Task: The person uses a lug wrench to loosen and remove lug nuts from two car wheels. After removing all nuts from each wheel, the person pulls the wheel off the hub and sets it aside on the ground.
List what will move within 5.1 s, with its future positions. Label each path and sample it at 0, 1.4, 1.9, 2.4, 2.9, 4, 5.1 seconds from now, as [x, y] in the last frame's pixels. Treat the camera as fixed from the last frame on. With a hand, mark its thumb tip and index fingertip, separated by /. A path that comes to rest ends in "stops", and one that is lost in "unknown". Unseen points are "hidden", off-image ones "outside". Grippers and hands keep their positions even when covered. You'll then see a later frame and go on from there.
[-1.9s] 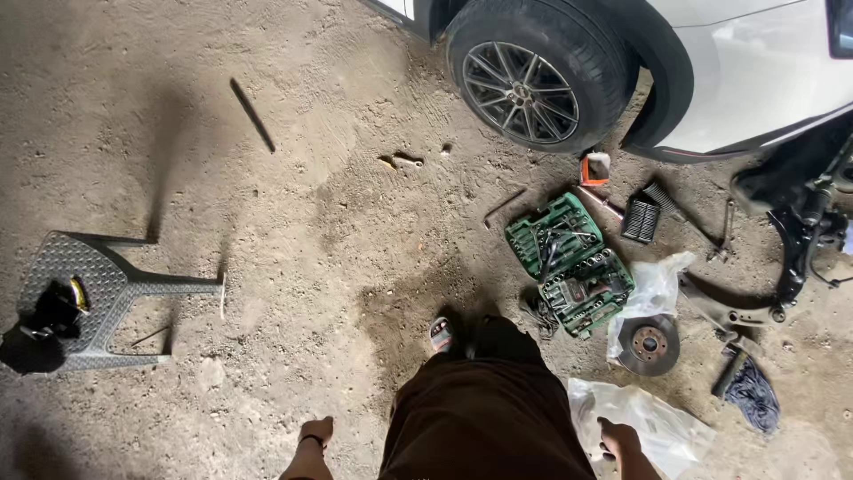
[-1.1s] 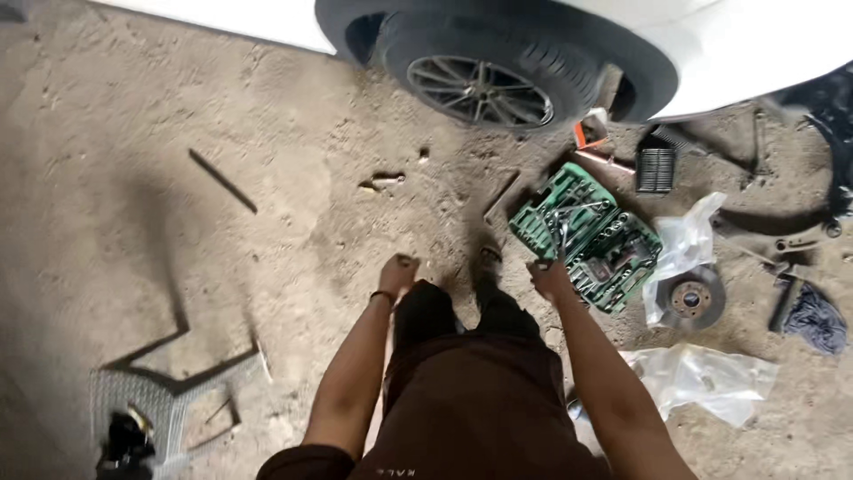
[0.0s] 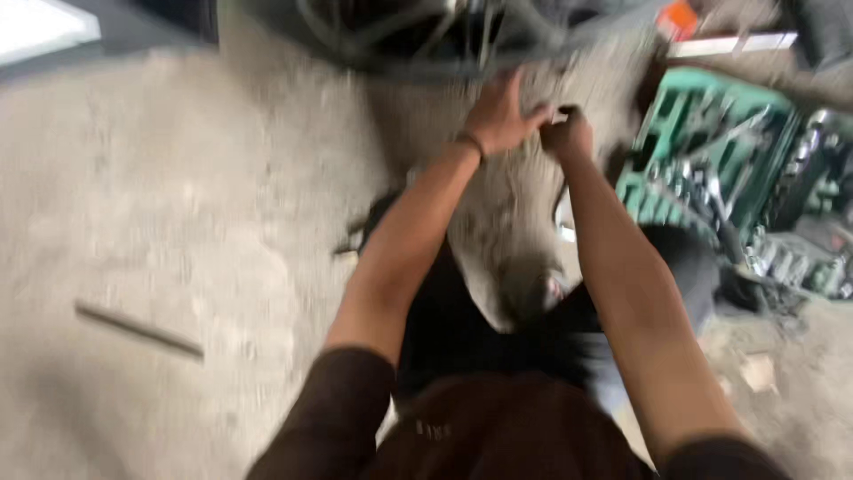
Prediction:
L-shaped metal lug wrench: [560, 203] [551, 101] [534, 68] [530, 68] [522, 67] [527, 74] [528, 90]
left hand: [547, 123]/[520, 86] [570, 63]/[523, 58] outside outside outside outside/[542, 20] outside/[532, 22]
right hand: [540, 147]/[552, 134] [531, 174]/[541, 162] [543, 120]/[518, 129] [541, 101]/[525, 99] [518, 129]/[536, 99] [504, 145]/[538, 125] [510, 149]/[526, 153]

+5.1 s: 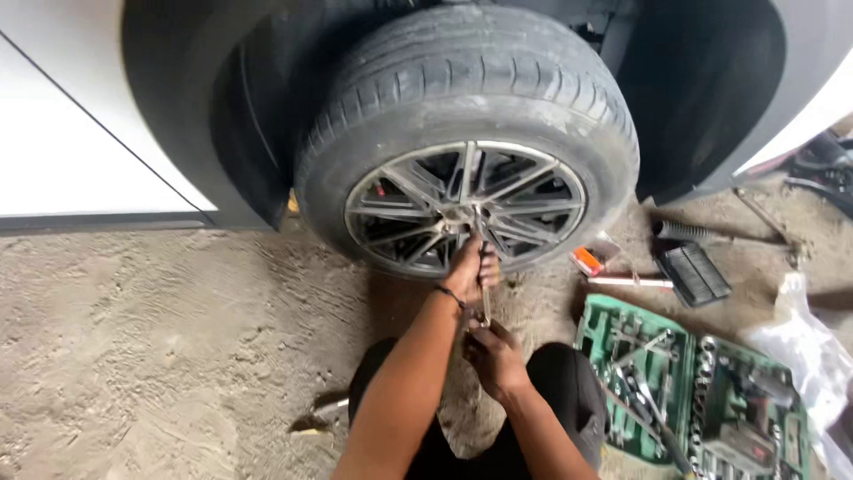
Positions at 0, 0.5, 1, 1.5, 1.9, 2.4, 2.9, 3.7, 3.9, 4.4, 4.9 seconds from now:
L-shaped metal lug wrench: [485, 287] [481, 282] [486, 285] [485, 282] [481, 278] [469, 293] [428, 235] [489, 251] [518, 238] [440, 245] [498, 214]
left hand: [480, 228]/[488, 249] [472, 230]/[482, 250] [486, 230]/[494, 250] [500, 242]/[494, 252] [491, 236]/[491, 252] [450, 296]/[454, 303] [401, 233]/[394, 227] [413, 216]/[405, 218] [427, 134]/[388, 86] [405, 126]/[382, 96] [397, 123]/[383, 83]
right hand: [473, 324]/[485, 329] [499, 319]/[489, 313] [485, 308]/[478, 323] [459, 324]/[471, 323] [487, 336]/[487, 313] [469, 301]/[480, 291] [466, 222]/[471, 227] [456, 259]/[472, 254] [543, 232]/[532, 224] [414, 258]/[419, 237] [492, 224]/[526, 193]

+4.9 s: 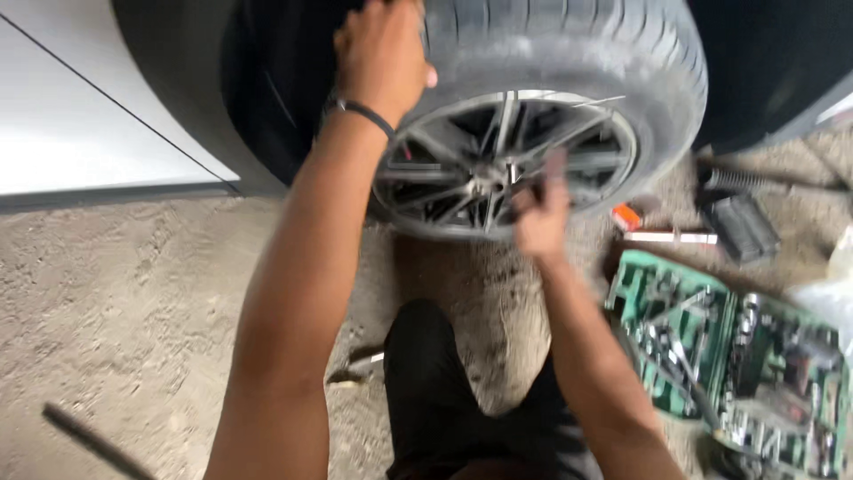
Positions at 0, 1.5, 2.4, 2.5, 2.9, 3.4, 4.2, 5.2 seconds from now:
L-shaped metal lug wrench: [536, 173] [521, 243] [525, 278] [527, 278] [528, 283] [520, 283] [522, 281] [524, 250]
left hand: [426, 75]/[409, 27] [422, 84]/[410, 40] [439, 88]/[418, 28] [444, 96]/[418, 26] [452, 99]/[418, 26] [457, 131]/[420, 68] [515, 316]/[506, 312] [490, 243]/[482, 243]
right hand: [528, 184]/[568, 149] [503, 247]/[502, 236] [516, 284]/[522, 278] [515, 283]/[520, 276] [518, 288]/[522, 285] [518, 288]/[521, 286] [530, 297]/[530, 286] [544, 266]/[545, 254]

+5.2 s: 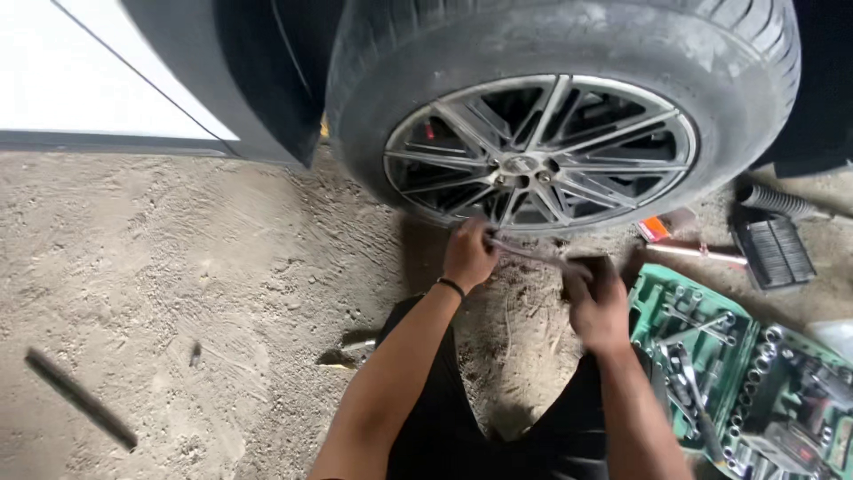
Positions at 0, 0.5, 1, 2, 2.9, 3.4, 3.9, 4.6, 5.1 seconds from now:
L-shaped metal lug wrench: [536, 255] [506, 239] [485, 248] [486, 241] [487, 238] [491, 250] [499, 269] [499, 247] [491, 245]
left hand: [499, 241]/[491, 239] [495, 205]/[502, 180] [493, 198]/[492, 178] [494, 202]/[489, 199] [496, 202]/[487, 202] [491, 179]/[487, 178] [489, 171]/[500, 168] [488, 265]/[473, 279] [487, 277]/[495, 285]
right hand: [557, 276]/[560, 263] [507, 279]/[493, 286] [477, 295]/[484, 287] [475, 261]/[488, 247] [479, 267]/[483, 249] [477, 284]/[483, 256] [487, 324]/[491, 299] [490, 275]/[496, 265] [466, 254]/[476, 249]

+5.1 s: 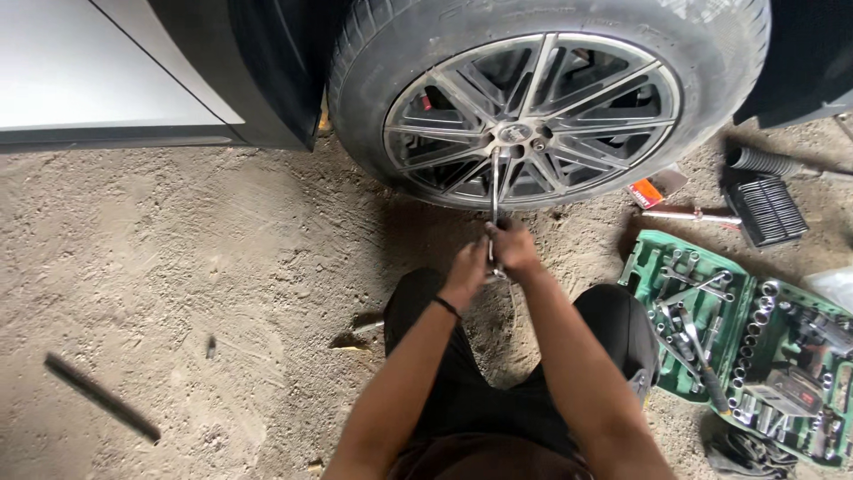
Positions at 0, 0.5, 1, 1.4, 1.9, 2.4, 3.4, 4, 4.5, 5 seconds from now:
L-shaped metal lug wrench: [494, 213] [493, 218] [491, 217] [499, 218] [495, 219] [496, 218] [503, 258] [527, 304] [544, 290] [534, 220]
small metal lug nut: hidden hidden hidden hidden hidden hidden [490, 211] [505, 250] [504, 275] [503, 297]
left hand: [494, 242]/[501, 252] [476, 249]/[499, 264] [500, 245]/[485, 248] [504, 255]/[493, 259] [499, 233]/[489, 249] [507, 250]/[501, 245] [512, 199]/[517, 203] [515, 247]/[506, 267] [537, 256]/[548, 272] [543, 203]/[545, 225]
right hand: [471, 224]/[481, 220] [485, 217]/[491, 218] [476, 215]/[483, 214] [466, 227]/[481, 221] [483, 222]/[490, 213] [487, 224]/[493, 213] [487, 239]/[487, 230] [541, 238]/[533, 249] [563, 224]/[547, 238] [536, 205]/[536, 216]

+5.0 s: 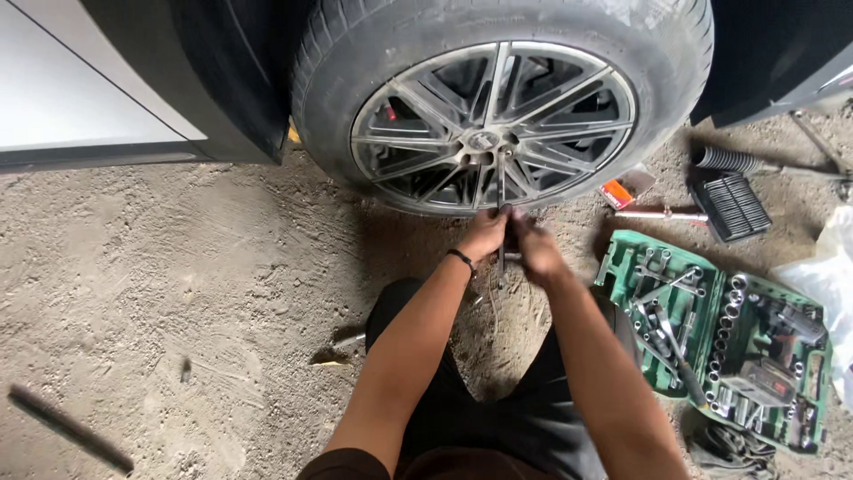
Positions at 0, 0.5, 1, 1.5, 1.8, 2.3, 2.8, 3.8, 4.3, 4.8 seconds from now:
left hand: [510, 204]/[513, 225] [531, 207]/[525, 221] [519, 193]/[515, 204] [522, 186]/[518, 200] [516, 190]/[511, 201] [526, 198]/[516, 199] [520, 197]/[512, 206] [521, 199]/[516, 208] [511, 200]/[509, 205] [506, 196]/[515, 207]
right hand: [499, 205]/[501, 217] [497, 260]/[499, 255] [511, 253]/[503, 258] [517, 244]/[503, 251] [504, 253]/[511, 256] [520, 252]/[514, 277] [517, 269]/[503, 262] [554, 265]/[515, 265] [502, 274]/[508, 278] [520, 261]/[483, 281]

